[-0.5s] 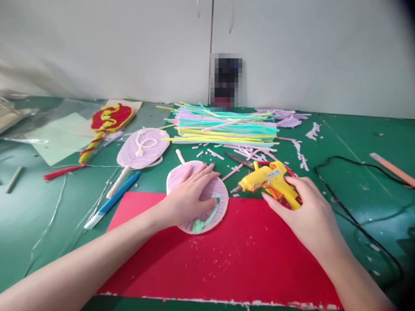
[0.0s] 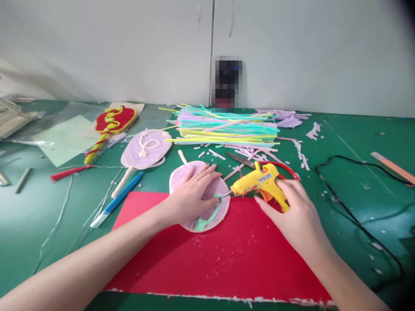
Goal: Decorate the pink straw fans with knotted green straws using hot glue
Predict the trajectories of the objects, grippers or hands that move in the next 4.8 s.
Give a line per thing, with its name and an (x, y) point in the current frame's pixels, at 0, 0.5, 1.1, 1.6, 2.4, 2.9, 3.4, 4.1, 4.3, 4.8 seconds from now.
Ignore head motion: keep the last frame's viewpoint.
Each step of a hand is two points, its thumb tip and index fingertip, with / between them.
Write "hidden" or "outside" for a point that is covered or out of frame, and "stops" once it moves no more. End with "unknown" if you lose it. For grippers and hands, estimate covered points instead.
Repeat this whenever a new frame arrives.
left hand: (216, 200)/(221, 177) (216, 200)/(221, 177) (215, 200)/(220, 177) (214, 197)/(221, 176) (211, 193)/(220, 176) stops
right hand: (262, 198)/(270, 181) (263, 197)/(270, 180) (265, 196)/(268, 183) (267, 196)/(266, 184) stops

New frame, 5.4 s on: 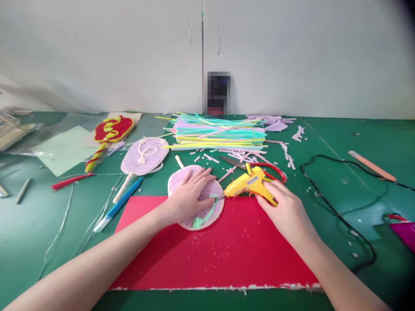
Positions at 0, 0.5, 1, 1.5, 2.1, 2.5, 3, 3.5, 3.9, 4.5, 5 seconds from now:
yellow hot glue gun: (252, 182) (262, 175) (294, 170) stops
right hand: (261, 195)/(257, 183) (263, 190)/(266, 182) (291, 176)/(301, 174) (227, 219)/(222, 222) (229, 218)/(224, 222) (227, 218)/(222, 218) (244, 208)/(233, 198) (257, 180)/(250, 181) (266, 177)/(257, 200) (259, 193)/(242, 212) (245, 200)/(231, 198)

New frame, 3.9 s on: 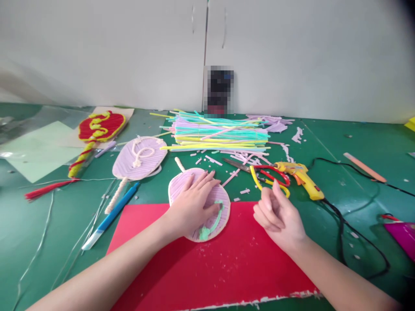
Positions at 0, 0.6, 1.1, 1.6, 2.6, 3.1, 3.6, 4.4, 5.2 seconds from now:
pink straw fan with green knots: (199, 205) (199, 205) (199, 205) (199, 205) (199, 204) (199, 205) (200, 205) (197, 205) (219, 215)
right hand: (278, 183)/(269, 208) (272, 201)/(253, 221) (256, 208)/(241, 206) (253, 210)/(239, 207) (253, 208)/(239, 206) (255, 206)/(239, 205) (258, 203)/(242, 205) (242, 184)/(244, 210) (246, 189)/(228, 195)

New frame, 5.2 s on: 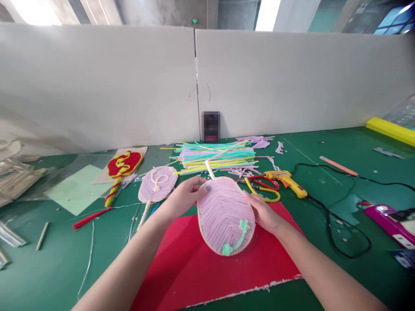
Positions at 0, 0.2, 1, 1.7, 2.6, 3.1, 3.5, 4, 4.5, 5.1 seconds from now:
pink straw fan with green knots: (226, 215) (224, 214) (221, 219) (226, 212) (224, 220) (223, 224) (226, 188) (220, 178) (211, 212) (219, 209)
left hand: (210, 188)/(210, 187) (209, 186)/(209, 179) (209, 187)/(211, 189) (175, 165)/(179, 170) (206, 186)/(211, 186) (208, 189)/(210, 194) (214, 194)/(211, 189) (200, 173)/(205, 173) (203, 180)/(202, 179) (209, 187)/(209, 186)
right hand: (242, 194)/(231, 201) (234, 203)/(230, 210) (233, 208)/(232, 217) (239, 198)/(228, 198) (235, 205)/(234, 215) (233, 209)/(232, 218) (242, 193)/(234, 190) (245, 189)/(241, 193) (248, 186)/(237, 203) (240, 191)/(237, 196)

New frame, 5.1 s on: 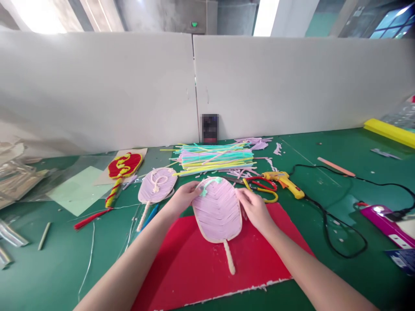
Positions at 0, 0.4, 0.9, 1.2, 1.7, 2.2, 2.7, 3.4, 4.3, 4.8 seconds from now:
long light green straw: hidden hidden hidden hidden hidden hidden hidden hidden (251, 138) (246, 161)
left hand: (207, 188)/(207, 187) (201, 188)/(202, 185) (242, 229)/(244, 206) (230, 215)/(239, 218) (223, 207)/(224, 212) (201, 190)/(201, 186) (187, 183)/(189, 180) (186, 183)/(189, 181) (188, 184)/(189, 180) (203, 185)/(203, 184)
right hand: (237, 191)/(235, 197) (242, 187)/(236, 195) (225, 227)/(215, 227) (223, 222)/(228, 241) (227, 212)/(229, 218) (235, 193)/(232, 194) (175, 155)/(176, 158) (175, 152)/(174, 151) (290, 130)/(276, 134) (301, 170)/(295, 171)

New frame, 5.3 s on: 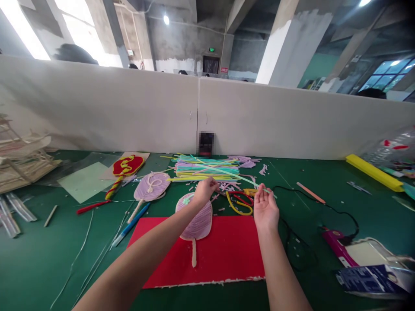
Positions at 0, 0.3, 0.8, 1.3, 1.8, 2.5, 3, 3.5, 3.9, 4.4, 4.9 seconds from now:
long light green straw: (239, 177) (239, 179) (240, 178) (239, 179) (235, 180) (193, 195) (165, 209) (165, 211) (177, 185) (230, 197) (231, 203)
left hand: (218, 185)/(218, 187) (215, 189)/(220, 184) (216, 185)/(216, 186) (210, 188)/(214, 183) (212, 192)/(216, 176) (201, 193)/(204, 192) (205, 208)/(203, 209) (204, 207)/(202, 210) (198, 203)/(198, 205) (201, 206)/(206, 203) (205, 212)/(203, 211)
right hand: (272, 192)/(267, 191) (272, 191)/(268, 190) (272, 192)/(268, 190) (269, 191)/(264, 190) (267, 191)/(263, 190) (238, 192)/(234, 193) (214, 204)/(212, 203) (214, 204)/(211, 207) (204, 218)/(204, 219) (209, 214)/(208, 216) (211, 210)/(211, 209)

